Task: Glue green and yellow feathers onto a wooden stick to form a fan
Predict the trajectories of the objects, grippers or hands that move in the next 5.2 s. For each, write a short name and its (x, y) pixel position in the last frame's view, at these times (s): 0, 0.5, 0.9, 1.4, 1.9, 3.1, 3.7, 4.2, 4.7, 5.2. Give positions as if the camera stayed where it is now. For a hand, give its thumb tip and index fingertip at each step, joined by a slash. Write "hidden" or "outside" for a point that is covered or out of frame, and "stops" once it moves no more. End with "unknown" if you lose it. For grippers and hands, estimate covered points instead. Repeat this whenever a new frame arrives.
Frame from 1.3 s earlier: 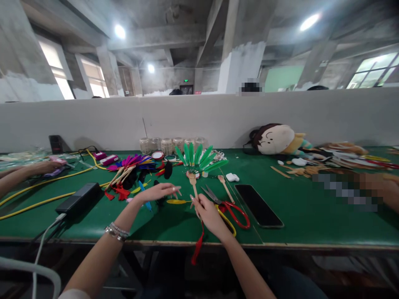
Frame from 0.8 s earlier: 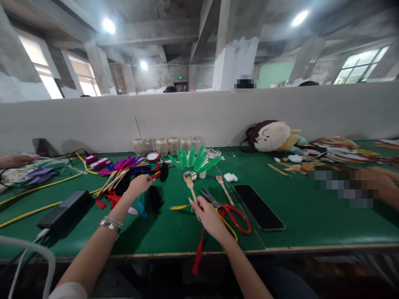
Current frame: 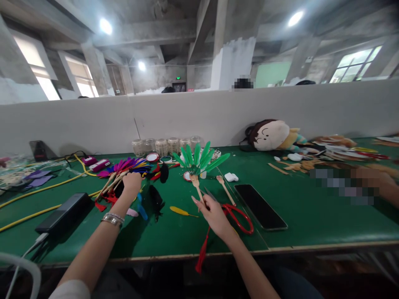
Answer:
green feather fan with wooden handle: (194, 175) (194, 175) (192, 176) (191, 178) (189, 177) (185, 170) (182, 175) (184, 173) (185, 173) (192, 175)
yellow feather: hidden hidden hidden hidden hidden hidden (155, 209) (151, 211) (158, 210) (179, 210)
left hand: (143, 178)/(138, 181) (156, 196)/(148, 207) (157, 170)/(152, 172) (159, 172)/(156, 174) (140, 172)/(138, 174) unknown
right hand: (195, 200)/(205, 209) (196, 201)/(203, 211) (195, 201)/(204, 211) (195, 201)/(202, 211) (193, 202)/(201, 212) (187, 198)/(193, 209) (187, 199)/(192, 211) (190, 197)/(194, 209) (190, 197)/(193, 209) (182, 203)/(189, 207)

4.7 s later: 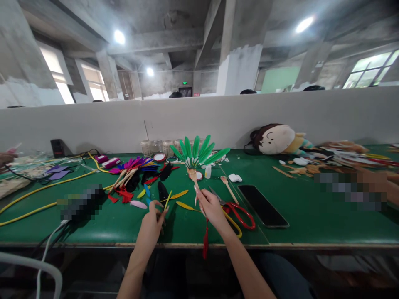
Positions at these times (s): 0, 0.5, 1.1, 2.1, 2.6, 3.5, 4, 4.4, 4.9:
green feather fan with wooden handle: (192, 169) (198, 171) (200, 170) (201, 169) (202, 169) (201, 169) (198, 170) (202, 169) (207, 167)
yellow feather: (167, 202) (186, 202) (191, 206) (191, 206) (192, 206) (192, 207) (191, 208) (193, 207) (197, 204)
left hand: (167, 209)/(162, 209) (179, 211)/(176, 209) (178, 219)/(181, 231) (180, 224)/(179, 238) (181, 225)/(182, 238) (182, 230)/(183, 241) (182, 235)/(183, 246) (184, 242)/(185, 255) (204, 259)/(202, 268)
right hand: (197, 190)/(199, 202) (189, 195)/(195, 200) (190, 194)/(199, 201) (190, 193)/(198, 201) (191, 192)/(198, 200) (190, 192)/(197, 200) (187, 194)/(196, 202) (191, 192)/(199, 199) (195, 190)/(201, 196)

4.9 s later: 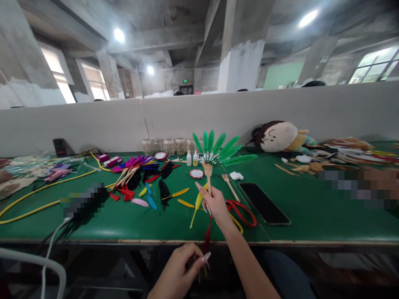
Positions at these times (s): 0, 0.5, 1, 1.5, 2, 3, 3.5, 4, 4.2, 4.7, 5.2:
green feather fan with wooden handle: (208, 164) (207, 165) (207, 165) (206, 165) (219, 162) (205, 164) (201, 165) (197, 169) (195, 170) (198, 168) (200, 171)
yellow feather: (198, 202) (198, 202) (196, 202) (195, 202) (204, 197) (195, 204) (180, 200) (187, 207) (187, 207) (165, 203) (134, 189)
left hand: (205, 255)/(203, 265) (195, 235)/(196, 231) (187, 225)/(187, 232) (188, 226)/(187, 230) (193, 235)/(196, 253) (190, 220)/(192, 227) (183, 221)/(181, 221) (191, 217)/(188, 225) (192, 216)/(186, 228) (173, 206)/(173, 222) (143, 190)/(142, 197)
right hand: (196, 187)/(202, 193) (195, 187)/(204, 195) (195, 187)/(202, 195) (193, 187)/(201, 195) (205, 182)/(211, 190) (194, 188)/(203, 195) (193, 190)/(192, 193) (187, 198)/(193, 201) (186, 200)/(192, 203) (194, 195)/(193, 200) (199, 195)/(198, 206)

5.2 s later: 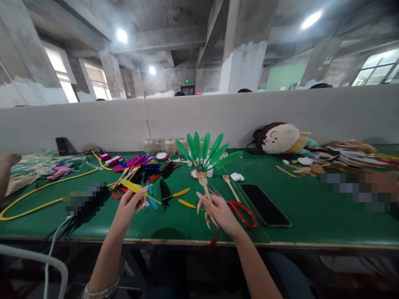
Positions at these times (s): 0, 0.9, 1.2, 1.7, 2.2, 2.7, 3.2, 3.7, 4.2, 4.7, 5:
green feather fan with wooden handle: (201, 172) (194, 177) (192, 180) (193, 180) (192, 181) stops
yellow feather: (136, 189) (152, 182) (157, 174) (156, 171) stops
left hand: (145, 190)/(144, 197) (164, 183)/(163, 188) (169, 176)/(167, 183) (169, 173)/(167, 181) (170, 173)/(168, 180) (169, 173)/(166, 179) (169, 174)/(167, 178) (169, 171)/(165, 184) (170, 173)/(167, 184) stops
right hand: (201, 196)/(200, 207) (196, 202)/(199, 214) (199, 199)/(197, 215) (200, 198)/(199, 217) (200, 200)/(198, 218) (199, 201)/(199, 222) stops

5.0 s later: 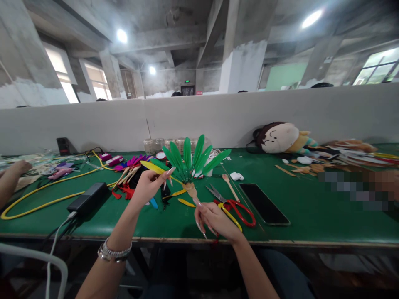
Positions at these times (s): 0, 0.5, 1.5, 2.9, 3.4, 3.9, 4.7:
green feather fan with wooden handle: (190, 182) (190, 182) (189, 183) (188, 184) (191, 182) (202, 173) (197, 174)
yellow feather: (156, 169) (156, 170) (157, 168) (159, 171) (161, 168) (179, 153) (173, 157)
left hand: (170, 172)/(167, 181) (170, 170)/(164, 183) (171, 169)/(164, 179) (179, 181)/(172, 189) (178, 179)/(174, 187) (144, 176)/(144, 182) (135, 179)/(133, 182)
right hand: (196, 202)/(197, 222) (197, 200)/(198, 221) (197, 201)/(198, 220) (194, 203)/(198, 224) (198, 199)/(199, 221) (206, 192)/(203, 209) (203, 194)/(200, 211)

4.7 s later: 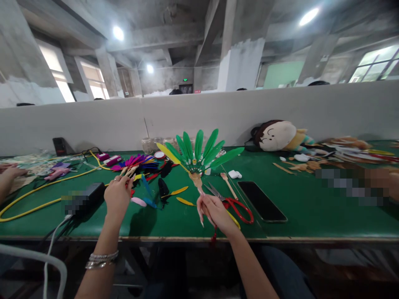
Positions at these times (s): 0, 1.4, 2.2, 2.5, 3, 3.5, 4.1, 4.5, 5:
green feather fan with wooden handle: (195, 173) (204, 171) (195, 175) (194, 176) (193, 177) (192, 177) (191, 179) stops
yellow feather: (170, 155) (180, 150) (167, 157) (164, 158) (163, 159) (160, 160) (158, 163) (154, 166) (154, 166)
yellow feather: hidden (178, 194) (158, 172) (163, 174) (162, 174) (161, 173) (161, 173) (158, 175) (158, 176)
left hand: (133, 179)/(130, 182) (167, 189)/(172, 199) (166, 174)/(164, 186) (173, 176)/(168, 189) (171, 176)/(167, 190) (170, 176)/(170, 182) (170, 176)/(166, 187) (172, 175)/(168, 187) (174, 176)/(168, 187)
right hand: (200, 192)/(198, 209) (200, 194)/(201, 208) (198, 195)/(196, 213) (198, 196)/(195, 214) (197, 196)/(196, 216) (196, 197)/(194, 217) (196, 199)/(193, 219) stops

